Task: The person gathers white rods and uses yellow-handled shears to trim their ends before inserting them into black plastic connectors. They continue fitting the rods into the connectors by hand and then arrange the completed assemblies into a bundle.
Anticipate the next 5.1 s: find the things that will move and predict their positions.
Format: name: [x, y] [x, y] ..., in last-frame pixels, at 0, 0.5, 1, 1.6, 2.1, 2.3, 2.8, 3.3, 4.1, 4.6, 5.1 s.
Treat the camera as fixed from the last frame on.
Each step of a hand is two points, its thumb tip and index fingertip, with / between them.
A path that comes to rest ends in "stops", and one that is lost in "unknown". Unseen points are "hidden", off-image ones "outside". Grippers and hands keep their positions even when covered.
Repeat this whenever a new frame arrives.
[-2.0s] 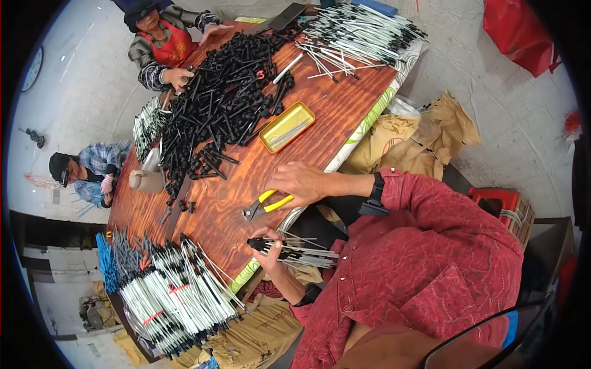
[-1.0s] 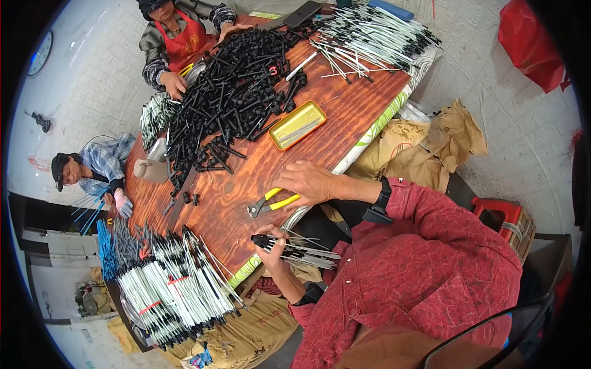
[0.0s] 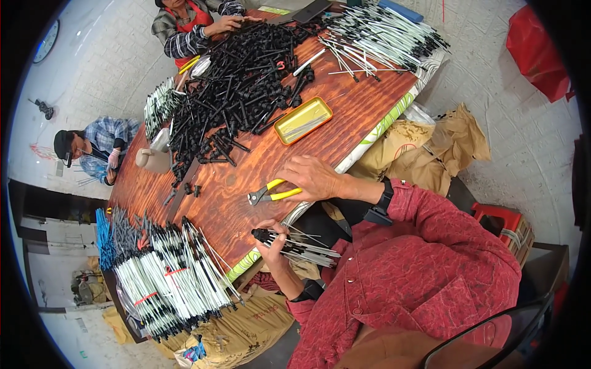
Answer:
yellow-handled shears: [273, 192] [273, 188] [276, 193] [305, 209] [306, 211] [307, 208] [295, 197] [293, 174] stops
bundle of white rods with black connectors: [294, 246] [292, 248] [289, 257] [274, 269] [278, 266] [280, 263] [278, 261] [276, 268] [286, 280] [300, 273] [302, 262]
left hand: [284, 235]/[270, 221] [281, 238]/[268, 224] [277, 247]/[265, 232] [268, 259]/[256, 247] [272, 255]/[263, 247] [276, 252]/[268, 244] [273, 253]/[262, 236] [266, 265]/[254, 242] [270, 280]/[256, 260] [289, 276]/[271, 258] [285, 267]/[266, 247]
right hand: [287, 199]/[281, 178] [285, 199]/[280, 179] [282, 208]/[274, 190] [281, 251]/[272, 243] [285, 250]/[287, 245] [288, 245]/[289, 241] [286, 232]/[283, 222] [286, 229]/[281, 225] [297, 274]/[297, 266] [318, 288]/[292, 262] [313, 274]/[299, 255]

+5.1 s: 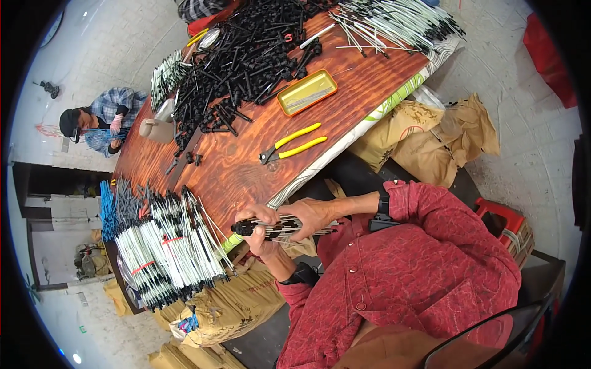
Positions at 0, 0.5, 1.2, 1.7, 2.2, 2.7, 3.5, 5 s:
bundle of white rods with black connectors: [283, 227] [285, 209] [280, 220] [298, 219] [305, 243] [295, 291] [336, 325] [425, 281]
left hand: [261, 230]/[244, 207] [286, 201]/[261, 182] [260, 212]/[244, 199] [267, 206]/[256, 195] [276, 232]/[263, 221] [263, 288]/[253, 276] [288, 322]/[283, 307] [405, 262]/[410, 245]
right hand: [294, 242]/[283, 221] [290, 225]/[284, 205] [293, 239]/[287, 219] [301, 235]/[296, 223] [310, 258]/[308, 247] [308, 286]/[303, 279] [339, 320]/[322, 322] [460, 279]/[458, 273]

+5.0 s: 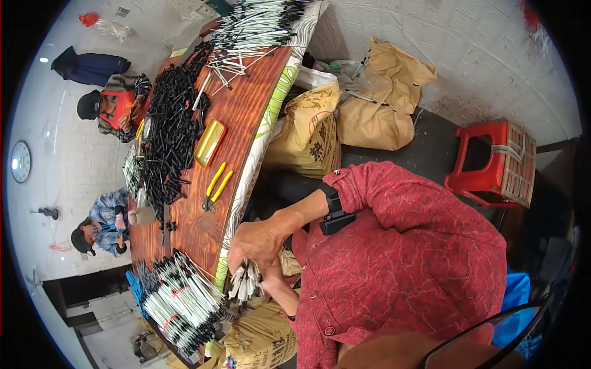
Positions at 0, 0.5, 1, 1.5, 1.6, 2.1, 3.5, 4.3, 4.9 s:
bundle of white rods with black connectors: [246, 279] [227, 249] [216, 274] [210, 270] [210, 269] [215, 274] [225, 278] [226, 277] [219, 271]
left hand: [253, 263]/[261, 246] [244, 267]/[260, 257] [228, 278]/[220, 271] [222, 274]/[215, 268] [222, 274]/[215, 268] [216, 280]/[209, 274] [221, 280]/[222, 277] [225, 279]/[222, 276] [220, 272]/[215, 269]
right hand: [256, 275]/[241, 270] [236, 259]/[237, 250] [221, 280]/[213, 268] [209, 271]/[206, 260] [207, 271]/[206, 259] [215, 273]/[209, 268] [223, 275]/[225, 274] [224, 274]/[225, 271] [214, 267]/[216, 265]

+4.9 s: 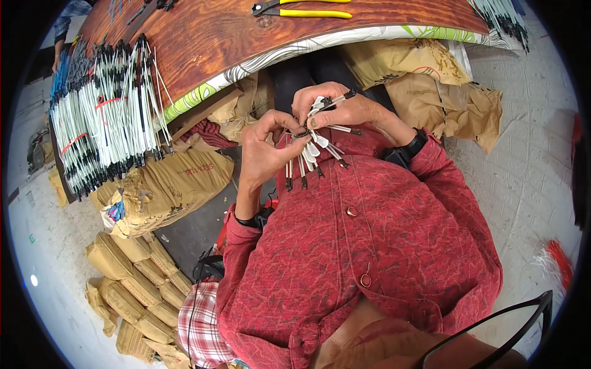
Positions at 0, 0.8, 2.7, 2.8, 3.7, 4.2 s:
bundle of white rods with black connectors: [309, 138] [299, 113] [291, 89] [292, 89] [300, 89] [297, 94]
left hand: [304, 139]/[295, 127] [287, 121]/[288, 112] [288, 94]/[281, 86] [288, 94]/[281, 87] [294, 95]/[292, 84] [292, 98]/[292, 86]
right hand: [310, 127]/[306, 121] [302, 102]/[299, 101] [299, 83]/[294, 80] [300, 82]/[295, 81] [304, 91]/[301, 83] [297, 95]/[299, 82]

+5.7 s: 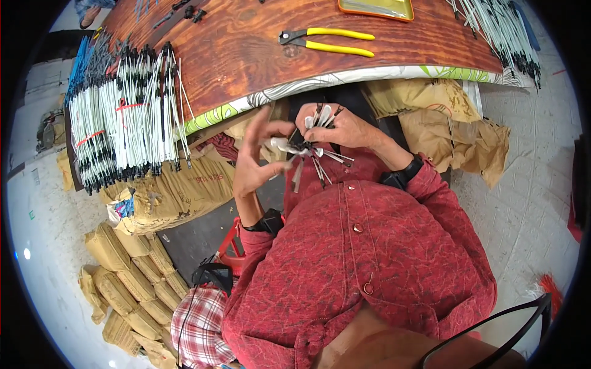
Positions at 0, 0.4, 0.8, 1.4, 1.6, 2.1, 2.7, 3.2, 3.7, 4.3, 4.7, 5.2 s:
bundle of white rods with black connectors: [307, 143] [297, 140] [297, 137] [295, 137] [296, 139] [296, 152] [289, 154] [277, 146] [276, 144] [281, 142] [286, 156] [272, 159]
left hand: [290, 169]/[270, 110] [293, 174]/[244, 109] [304, 147]/[285, 107] [299, 143]/[294, 131] [298, 145]/[293, 137] [298, 158]/[294, 152] [292, 158]/[287, 152] [282, 156]/[274, 151] [281, 148]/[274, 140] [285, 146]/[277, 139] [292, 160]/[284, 153] [254, 174]/[273, 156]
right hand: [305, 137]/[305, 131] [299, 130]/[301, 128] [304, 133]/[305, 127] [305, 135]/[305, 127] [311, 139]/[306, 127] [326, 153]/[308, 140] [306, 147]/[298, 138] [293, 146]/[292, 135] [285, 138]/[289, 128] [295, 149]/[292, 129] [329, 152]/[292, 133] [296, 148]/[286, 143]

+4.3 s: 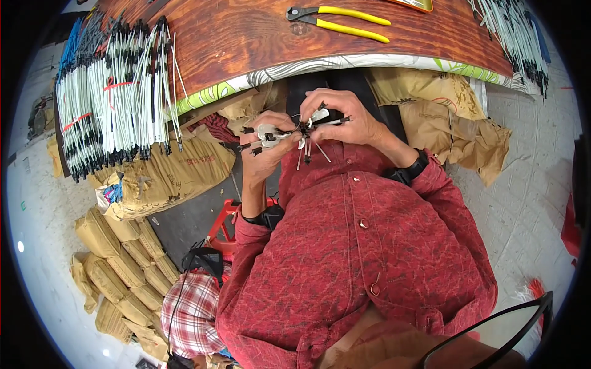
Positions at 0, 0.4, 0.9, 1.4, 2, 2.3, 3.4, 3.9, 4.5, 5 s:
bundle of white rods with black connectors: [295, 132] [301, 149] [287, 152] [282, 339] [275, 328] [278, 326] [292, 215] [304, 179] [306, 166] [310, 163]
left hand: [299, 137]/[291, 127] [305, 153]/[297, 144] [268, 172]/[289, 148] outside [276, 338]/[261, 335] [281, 337]/[267, 337] [302, 232]/[292, 217] [306, 188]/[299, 169] [312, 170]/[306, 158] [317, 166]/[313, 153]
right hand: [312, 141]/[309, 117] [357, 148]/[310, 122] [316, 141]/[302, 133] [316, 316]/[299, 295] [296, 324]/[284, 310] [299, 317]/[288, 303] [304, 203]/[307, 194] [311, 165]/[317, 156] [317, 149]/[316, 144] [321, 143]/[318, 139]

